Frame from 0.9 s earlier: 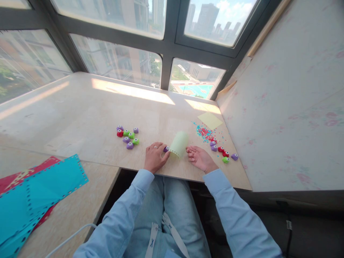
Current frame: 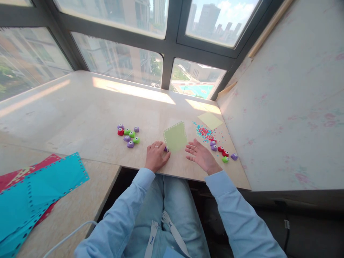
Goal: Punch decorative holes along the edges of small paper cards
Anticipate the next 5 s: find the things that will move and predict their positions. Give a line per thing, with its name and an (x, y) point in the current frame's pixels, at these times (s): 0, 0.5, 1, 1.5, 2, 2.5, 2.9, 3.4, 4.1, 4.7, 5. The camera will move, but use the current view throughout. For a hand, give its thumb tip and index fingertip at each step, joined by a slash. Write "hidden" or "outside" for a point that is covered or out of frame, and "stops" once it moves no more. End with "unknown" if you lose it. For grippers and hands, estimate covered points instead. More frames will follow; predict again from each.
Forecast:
light green card with punched edges: (175, 137) (178, 141) (196, 148) (193, 160) (190, 150) (185, 148) (186, 148) (185, 148) (184, 147) stops
left hand: (169, 153)/(168, 145) (169, 152)/(170, 145) (175, 153)/(181, 152) (176, 162)/(180, 154) (166, 150)/(171, 147) (166, 150)/(171, 148) (166, 150)/(170, 148) (166, 150)/(170, 148) (167, 151)/(170, 148) (168, 150)/(170, 146) (169, 151)/(172, 148)
right hand: (193, 141)/(191, 143) (185, 147)/(186, 147) (208, 140)/(195, 144) (202, 160)/(202, 158) (198, 150)/(198, 148) (195, 148)/(194, 148) (195, 147)/(194, 147) (194, 146)/(194, 147) (192, 144)/(192, 145) (194, 145)/(194, 139) (183, 156)/(181, 151)

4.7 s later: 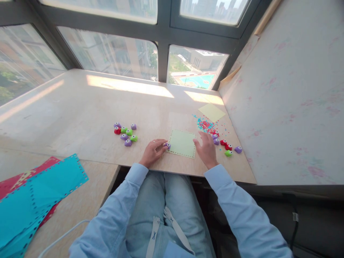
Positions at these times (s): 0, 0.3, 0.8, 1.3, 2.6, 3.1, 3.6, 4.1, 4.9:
left hand: (167, 147)/(169, 142) (167, 148)/(170, 145) (168, 151)/(169, 146) (167, 149)/(169, 145) (167, 139)/(164, 141) (173, 145)/(163, 146) (171, 147)/(165, 147) (172, 149)/(165, 149) (164, 142)/(162, 145)
right hand: (193, 140)/(194, 133) (183, 152)/(181, 147) (183, 152)/(180, 146) (184, 152)/(180, 146) (200, 141)/(196, 141) (200, 141)/(196, 142) (200, 142)/(195, 143) (195, 144)/(192, 144) (194, 145)/(191, 145)

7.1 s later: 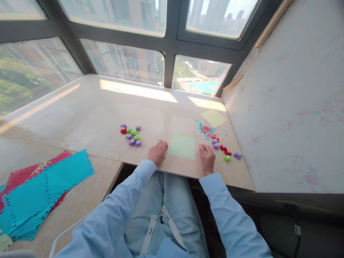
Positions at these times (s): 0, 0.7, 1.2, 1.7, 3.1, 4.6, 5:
light green card with punched edges: (182, 146) (182, 146) (182, 146) (182, 146) (182, 146) (184, 144) (178, 155)
left hand: (165, 148)/(167, 149) (201, 136)/(196, 137) (208, 137)/(208, 137) (206, 136)/(209, 132) (170, 151)/(171, 146) (169, 150)/(170, 145) (165, 154)/(169, 147)
right hand: (202, 146)/(199, 146) (215, 165)/(212, 163) (215, 167)/(211, 165) (214, 167)/(210, 166) (214, 151)/(215, 146) (190, 151)/(193, 158) (185, 166)/(184, 166)

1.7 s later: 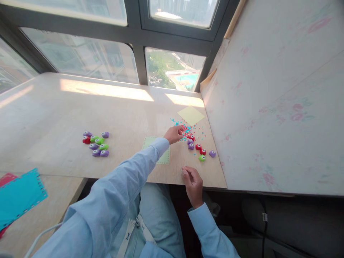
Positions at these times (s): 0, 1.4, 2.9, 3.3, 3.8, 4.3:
light green card with punched edges: (157, 151) (157, 151) (154, 151) (143, 166) (110, 156) outside
left hand: (180, 137)/(184, 133) (142, 159)/(143, 153) (139, 158)/(141, 152) (125, 168)/(136, 156) (102, 175)/(107, 177) (4, 216)/(8, 216)
right hand: (185, 172)/(182, 170) (190, 152)/(191, 146) (156, 160)/(162, 165) (145, 181)/(146, 179) (155, 175)/(155, 176) (165, 171)/(166, 170)

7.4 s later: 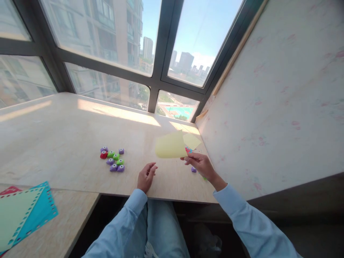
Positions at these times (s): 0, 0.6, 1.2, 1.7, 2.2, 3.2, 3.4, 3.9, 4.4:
pale yellow paper card: (171, 145) (161, 174) stops
purple craft punch: (193, 170) (193, 170) (194, 169) (180, 168) (175, 169) (173, 163) stops
left hand: (155, 166)/(156, 164) (154, 172)/(151, 168) (169, 180)/(166, 167) (169, 179)/(167, 169) (170, 181)/(168, 169) (172, 181)/(170, 170) (166, 172)/(165, 162) stops
right hand: (186, 157)/(183, 156) (175, 179)/(174, 182) (195, 171)/(193, 166) (182, 170)/(180, 167) (177, 170)/(174, 167) (174, 165)/(174, 159) (175, 165)/(176, 160) (176, 167)/(174, 165) (174, 165)/(174, 164)

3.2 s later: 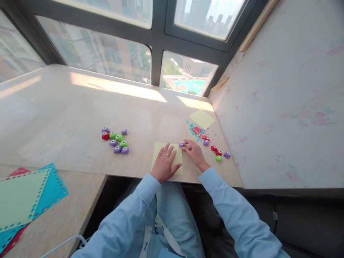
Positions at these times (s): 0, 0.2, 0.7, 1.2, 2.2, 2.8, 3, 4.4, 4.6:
left hand: (180, 164)/(178, 152) (174, 155)/(172, 144) (171, 154)/(172, 145) (172, 154)/(173, 145) (172, 154)/(173, 145) (173, 154)/(173, 144) (172, 151)/(172, 141) (171, 152)/(171, 143) (171, 152)/(171, 144)

